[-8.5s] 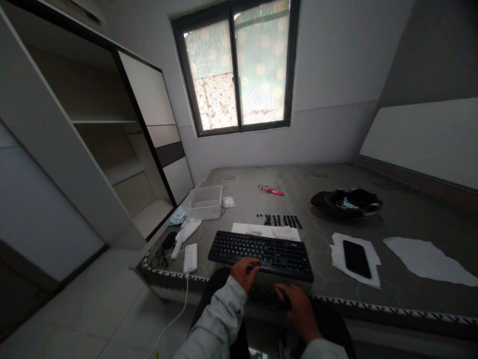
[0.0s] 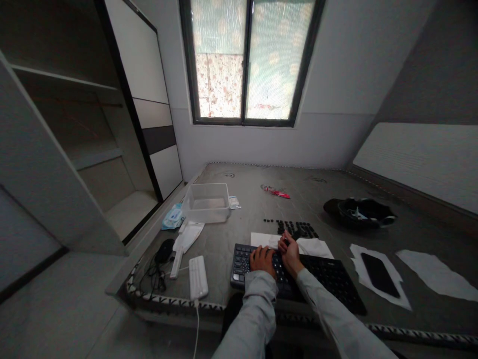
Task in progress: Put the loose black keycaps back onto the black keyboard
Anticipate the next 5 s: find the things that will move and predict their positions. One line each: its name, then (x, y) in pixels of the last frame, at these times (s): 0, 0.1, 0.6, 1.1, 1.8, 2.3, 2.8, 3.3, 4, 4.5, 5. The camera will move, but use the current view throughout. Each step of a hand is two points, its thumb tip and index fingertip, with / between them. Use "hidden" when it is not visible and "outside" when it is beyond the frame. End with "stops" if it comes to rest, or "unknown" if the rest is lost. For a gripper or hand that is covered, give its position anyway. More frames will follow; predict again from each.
small black handheld tool: (287, 242) (294, 240) (289, 237) (283, 245) (294, 241) (294, 240) (291, 238) (289, 240) (289, 243) (291, 250) (297, 257)
right hand: (285, 230)/(285, 238) (287, 231)/(286, 240) (279, 230)/(281, 239) (273, 239)/(273, 245) (285, 233)/(283, 246) (286, 231)/(283, 243) (283, 230)/(280, 241) (278, 234)/(279, 245) (279, 237)/(278, 246) (281, 244)/(278, 242) (295, 254)/(289, 256)

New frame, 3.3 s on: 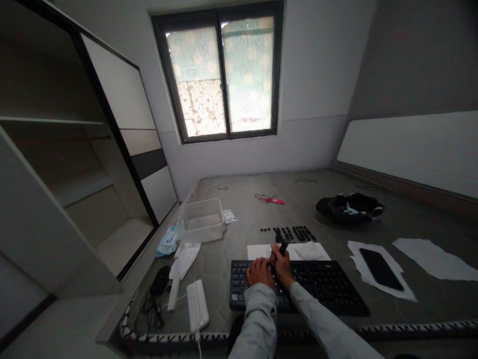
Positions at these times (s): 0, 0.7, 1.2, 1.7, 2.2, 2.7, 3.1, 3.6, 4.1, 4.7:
small black handheld tool: (282, 249) (283, 252) (285, 259) (293, 266) (294, 263) (293, 273) (290, 277) (288, 279) (288, 278) (285, 273)
right hand: (271, 244)/(275, 256) (272, 248)/(273, 257) (274, 255)/(272, 254) (291, 264)/(286, 266) (288, 255)/(288, 262) (287, 268)/(286, 270) (290, 270)/(282, 263) (288, 272)/(280, 267) (287, 272)/(279, 267) (289, 269)/(283, 270)

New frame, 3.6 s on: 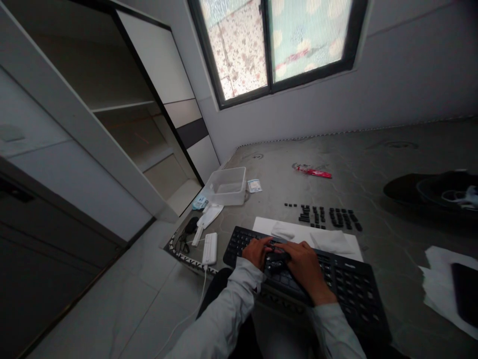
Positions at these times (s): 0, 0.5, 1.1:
left hand: (267, 248)/(271, 239) (268, 248)/(273, 243) (262, 235)/(264, 233)

